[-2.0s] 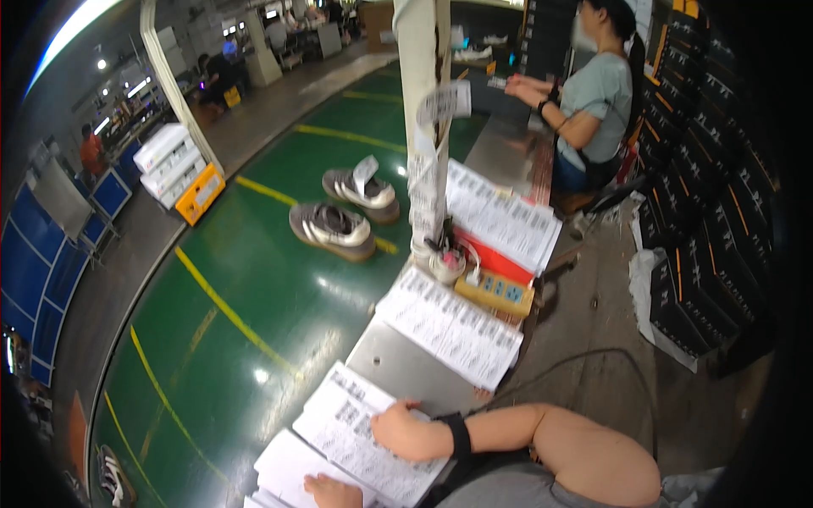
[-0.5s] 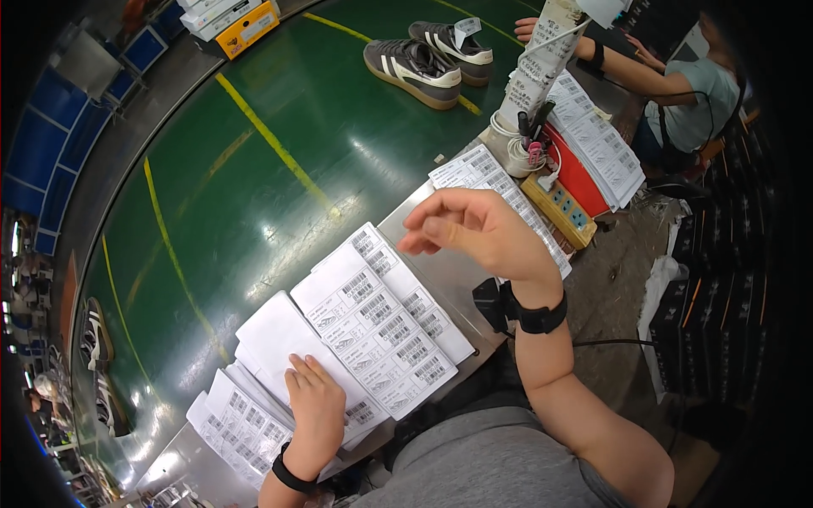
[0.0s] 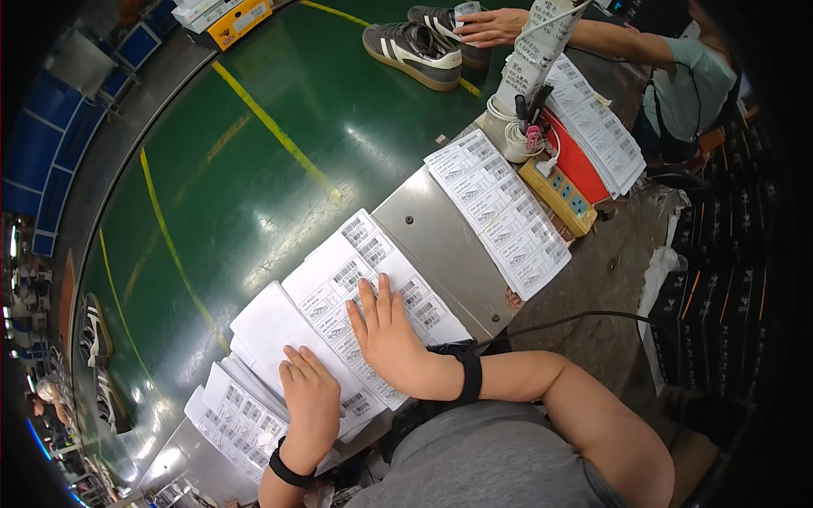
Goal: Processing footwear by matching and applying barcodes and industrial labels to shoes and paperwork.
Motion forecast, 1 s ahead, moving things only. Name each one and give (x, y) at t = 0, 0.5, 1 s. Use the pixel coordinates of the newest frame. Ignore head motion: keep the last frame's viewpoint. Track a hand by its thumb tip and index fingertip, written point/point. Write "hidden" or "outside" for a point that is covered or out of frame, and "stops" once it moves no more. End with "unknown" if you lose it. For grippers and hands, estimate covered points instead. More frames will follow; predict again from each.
left hand: (326, 406)/(299, 349) (333, 412)/(299, 353) outside
right hand: (373, 339)/(354, 301) (363, 332)/(348, 296) (364, 329)/(338, 291)

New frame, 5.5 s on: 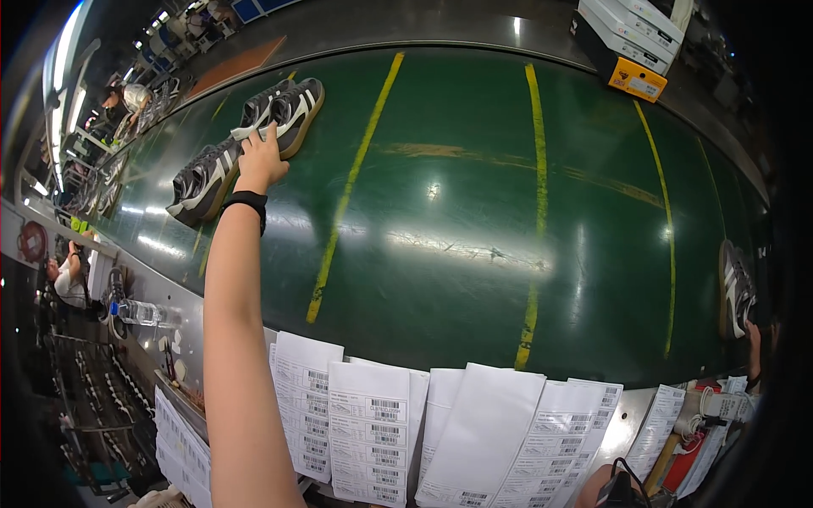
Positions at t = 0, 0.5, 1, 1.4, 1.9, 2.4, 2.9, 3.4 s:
gray sneaker with white stripes: (295, 114) (300, 111) (292, 109) (299, 114) (442, 174) (528, 209) (523, 255) (522, 402)
gray sneaker with white stripes: (263, 108) (272, 103) (266, 97) (266, 99) (399, 174) (479, 205) stops
left hand: (284, 166)/(273, 124) (290, 142)/(264, 120) (284, 143)/(260, 125) (297, 151)/(266, 141) (455, 226)/(426, 218) (497, 288)/(496, 261) (564, 334)/(560, 309) (574, 483)/(559, 469)

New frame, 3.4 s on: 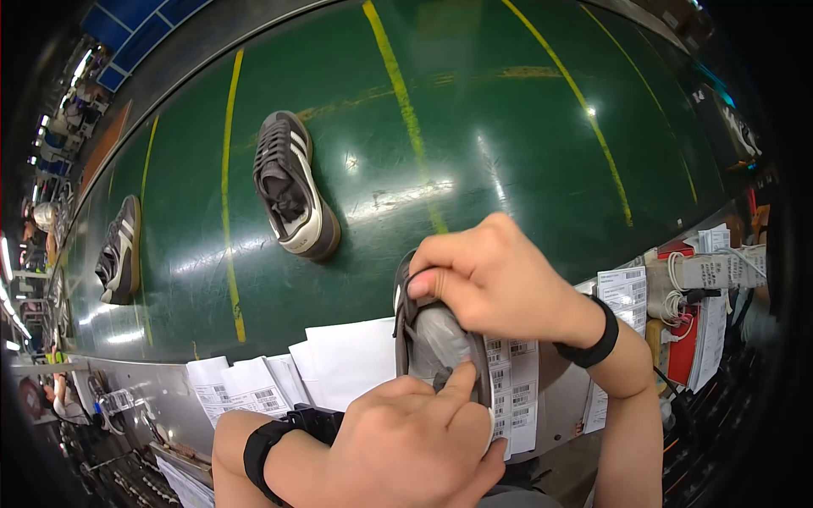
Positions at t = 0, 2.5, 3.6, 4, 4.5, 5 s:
gray sneaker with white stripes: (441, 349) (478, 144) (478, 144) (471, 132) (445, 348) (447, 375)
stack of barcode label sheets: (258, 387) (273, 470) (278, 417) (232, 388) stops
white barcode label: hidden (226, 500) (594, 194) (521, 54) (338, 213) (379, 197)
left hand: (494, 445)/(450, 437) (280, 499)/(275, 481) (257, 438)/(228, 409) (498, 244)/(496, 179) (460, 467)/(434, 432) (449, 489)/(431, 457)
right hand: (428, 278)/(423, 279) (278, 472)/(254, 442) (609, 255)/(633, 186) (542, 144)/(568, 75) (464, 334)/(445, 236) (442, 275)/(430, 196)

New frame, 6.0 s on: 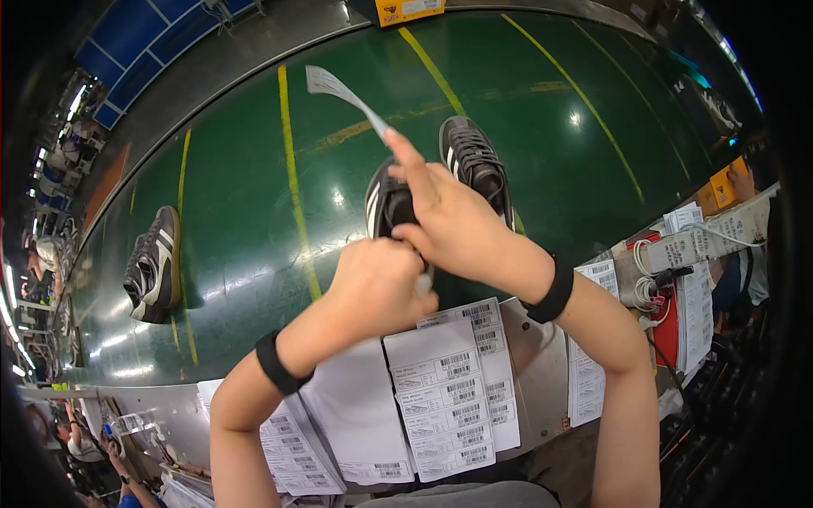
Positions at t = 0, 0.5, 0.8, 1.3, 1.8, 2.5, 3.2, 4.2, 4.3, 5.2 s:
gray sneaker with white stripes: (391, 210) (411, 338) (416, 331) (466, 188) stops
gray sneaker with white stripes: (158, 267) (158, 267) (158, 267) (158, 267) (158, 263) (286, 240) (302, 228) (302, 228) (302, 228) (365, 367)
gray sneaker with white stripes: (136, 271) (136, 271) (136, 271) (136, 271) (133, 274) (240, 243) (263, 238) stops
stack of barcode label sheets: (299, 447) (299, 447) (299, 447) (299, 447) (299, 447) (299, 447) (268, 440) (291, 413) (262, 422) (233, 393)
white barcode label: (346, 95) (351, 219) (362, 154) (507, 250) (504, 157) (530, 157) stops
white barcode label: hidden hidden hidden hidden hidden hidden (260, 426) (349, 501) (393, 490) (282, 222)
left hand: (425, 296)/(401, 282) (446, 450)/(411, 430) (461, 437)/(428, 426) (377, 347)/(382, 289) (167, 315)/(146, 290) (297, 328)/(280, 291) (267, 467)/(266, 454) (293, 452)/(289, 436) (258, 446)/(258, 432) (373, 472)/(335, 446)
right hand: (409, 227)/(400, 136) (402, 281)/(395, 215) (401, 292)/(421, 174) (618, 209)/(535, 229) (505, 158)/(526, 145) (431, 289)/(428, 230) (334, 476)/(337, 448) outside (458, 496)/(465, 493) (366, 349)/(313, 257)

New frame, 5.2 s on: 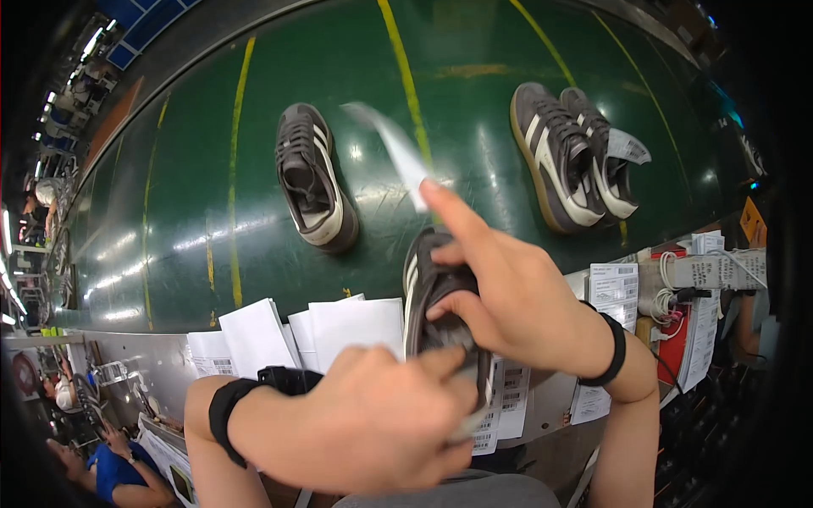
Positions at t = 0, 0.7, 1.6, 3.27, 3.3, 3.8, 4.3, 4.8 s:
gray sneaker with white stripes: (445, 324) (467, 341) (507, 132) stops
gray sneaker with white stripes: (315, 175) (315, 175) (396, 284) (442, 129) (443, 131) (447, 132) (463, 126) (541, 206)
white barcode label: (394, 150) (463, 176) (368, 106) (533, 275) (560, 254) (519, 113) (571, 138) (571, 138)
left hand: (457, 438)/(422, 411) (495, 440)/(476, 405) (421, 413)/(392, 383) (459, 217)/(465, 199) (459, 217)/(465, 200) (468, 222)/(474, 200) (479, 223)/(480, 170) (427, 410)/(452, 373)
right hand: (453, 304)/(436, 195) (456, 247)/(461, 178) (399, 279)/(379, 162) (718, 179)/(645, 177) (702, 139)/(635, 130) (523, 113)/(540, 110) (558, 306)/(569, 272) (507, 395)/(509, 394)

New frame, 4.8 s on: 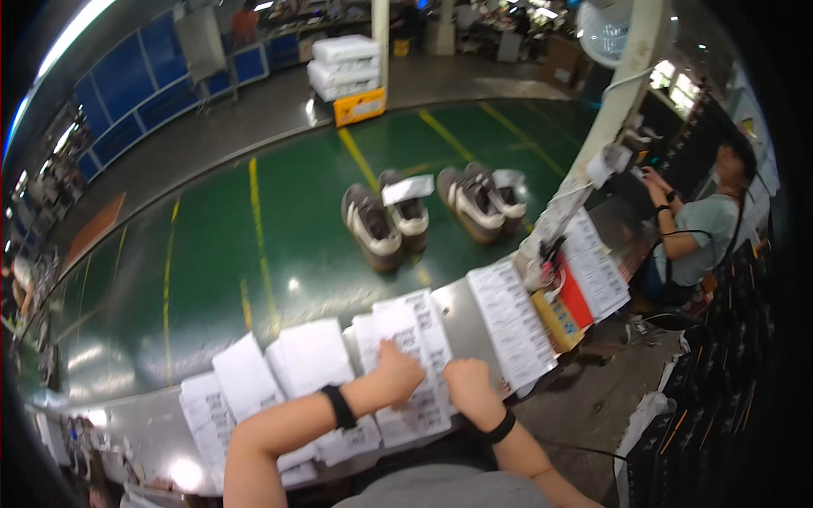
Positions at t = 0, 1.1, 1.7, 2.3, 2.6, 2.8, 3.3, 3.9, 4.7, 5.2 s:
stack of barcode label sheets: (400, 375) (400, 375) (398, 365) (420, 354) (431, 347) (438, 343) (426, 346) (393, 349) (444, 319) (384, 270)
left hand: (390, 411)/(402, 380) (446, 358)/(435, 342) (388, 393)/(370, 368) (365, 363)/(367, 353) (407, 338)/(419, 333) (412, 331)/(423, 327) (392, 332)/(408, 332) (342, 331)/(363, 325) (404, 305)/(422, 303) (376, 315)/(362, 290)
right hand: (452, 384)/(453, 382) (461, 380)/(463, 373) (448, 369)/(451, 351) (445, 350)/(435, 341) (459, 336)/(446, 331) (464, 327)/(456, 324) (465, 330)/(444, 318) (424, 315)/(394, 315) (493, 301)/(478, 293) (375, 419)/(361, 404)

